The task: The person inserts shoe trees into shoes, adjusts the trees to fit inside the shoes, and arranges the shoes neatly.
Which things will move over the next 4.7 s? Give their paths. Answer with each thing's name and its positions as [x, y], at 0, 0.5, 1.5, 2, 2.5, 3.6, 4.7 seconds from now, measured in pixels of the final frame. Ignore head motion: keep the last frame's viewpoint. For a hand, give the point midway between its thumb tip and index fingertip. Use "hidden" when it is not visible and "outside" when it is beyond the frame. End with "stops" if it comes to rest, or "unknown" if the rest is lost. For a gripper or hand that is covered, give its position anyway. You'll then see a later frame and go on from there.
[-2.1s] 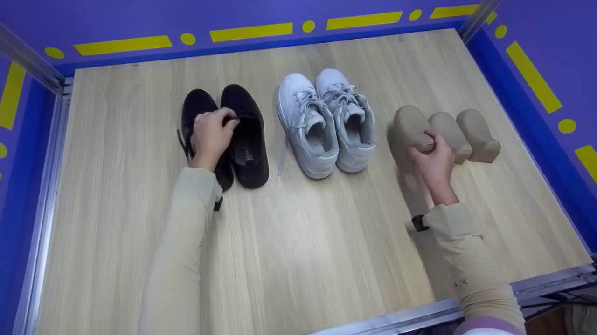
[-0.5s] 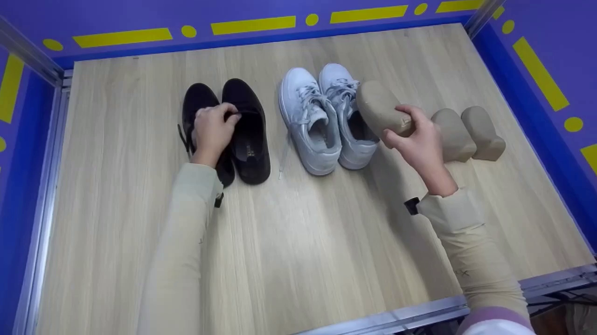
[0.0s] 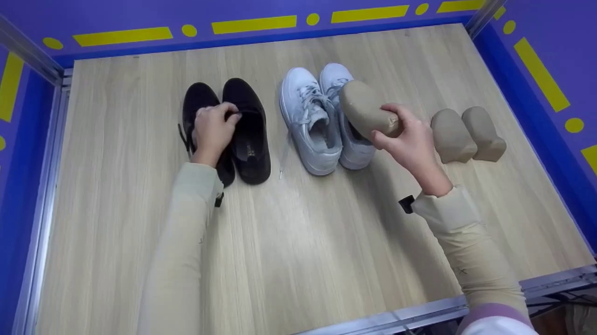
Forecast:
beige foam shoe tree: [368, 111] [351, 114] [316, 128] [301, 135] [289, 144] [265, 149] [249, 146]
right hand: [382, 124] [366, 129] [333, 139] [318, 145] [307, 150] [282, 154] [262, 146]

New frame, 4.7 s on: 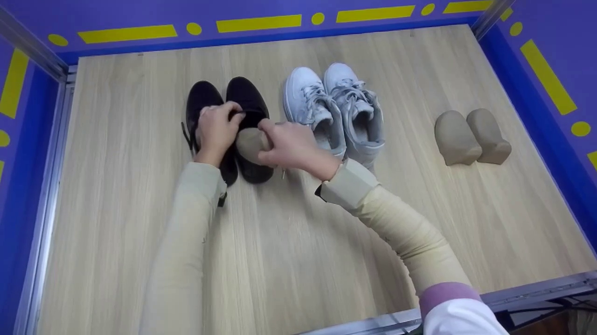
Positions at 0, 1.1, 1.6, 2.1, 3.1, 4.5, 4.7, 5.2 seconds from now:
beige foam shoe tree: [253, 145] [246, 137] [247, 139] [247, 137] stops
right hand: [266, 145] [254, 137] [249, 141] [253, 134] [256, 135] [258, 139] [258, 138] [256, 133]

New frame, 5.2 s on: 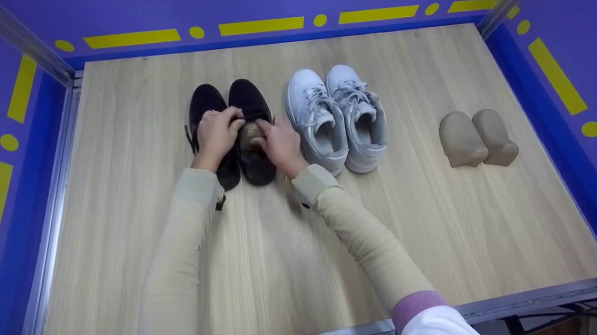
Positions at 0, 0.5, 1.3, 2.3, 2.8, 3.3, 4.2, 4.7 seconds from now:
left hand: [246, 122] [247, 123] [249, 125] [252, 126] [252, 126] [252, 126] [257, 117] [274, 119]
right hand: [258, 136] [258, 134] [261, 134] [268, 130] [268, 131] [268, 132] [273, 129] [285, 120]

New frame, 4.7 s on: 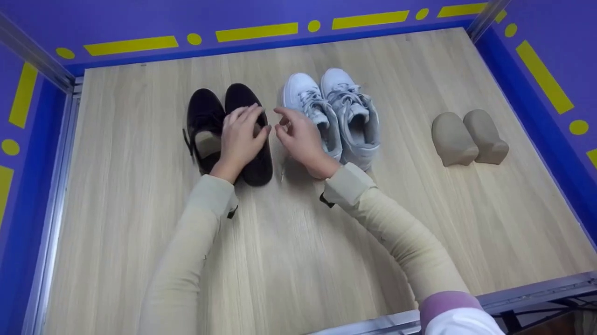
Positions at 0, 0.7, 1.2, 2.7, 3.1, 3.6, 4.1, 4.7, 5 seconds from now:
left hand: [269, 121] [288, 125] [297, 127] [313, 125] stops
right hand: [280, 121] [312, 111] [339, 107] [406, 112] [417, 113] [435, 118] [451, 126] [462, 137] [464, 142]

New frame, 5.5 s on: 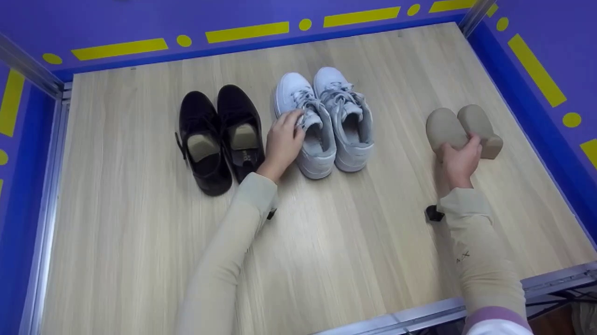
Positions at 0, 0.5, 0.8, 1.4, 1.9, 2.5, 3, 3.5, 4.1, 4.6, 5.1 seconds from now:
beige foam shoe tree: [446, 132] [446, 132] [447, 132] [447, 133] [444, 126] [439, 119] [434, 116] [428, 110] [414, 108] [399, 111] [384, 116]
left hand: [305, 122] [305, 122] [306, 123] [315, 122] [316, 122] [315, 120] [313, 115] stops
right hand: [461, 143] [458, 143] [459, 144] [455, 141] [453, 134] [450, 128] [445, 125] [439, 120] [426, 119] [411, 121] [397, 124]

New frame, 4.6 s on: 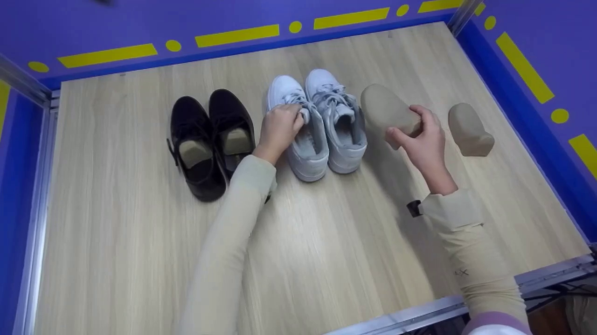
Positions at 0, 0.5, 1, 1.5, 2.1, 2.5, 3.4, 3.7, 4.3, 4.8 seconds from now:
beige foam shoe tree: [390, 113] [375, 118] [365, 124] [357, 128] [349, 135] [339, 142] [323, 144] [320, 143] [314, 141] [313, 141]
right hand: [403, 122] [389, 125] [379, 130] [373, 134] [364, 140] [355, 144] [337, 142] [334, 141] [324, 138] [322, 138]

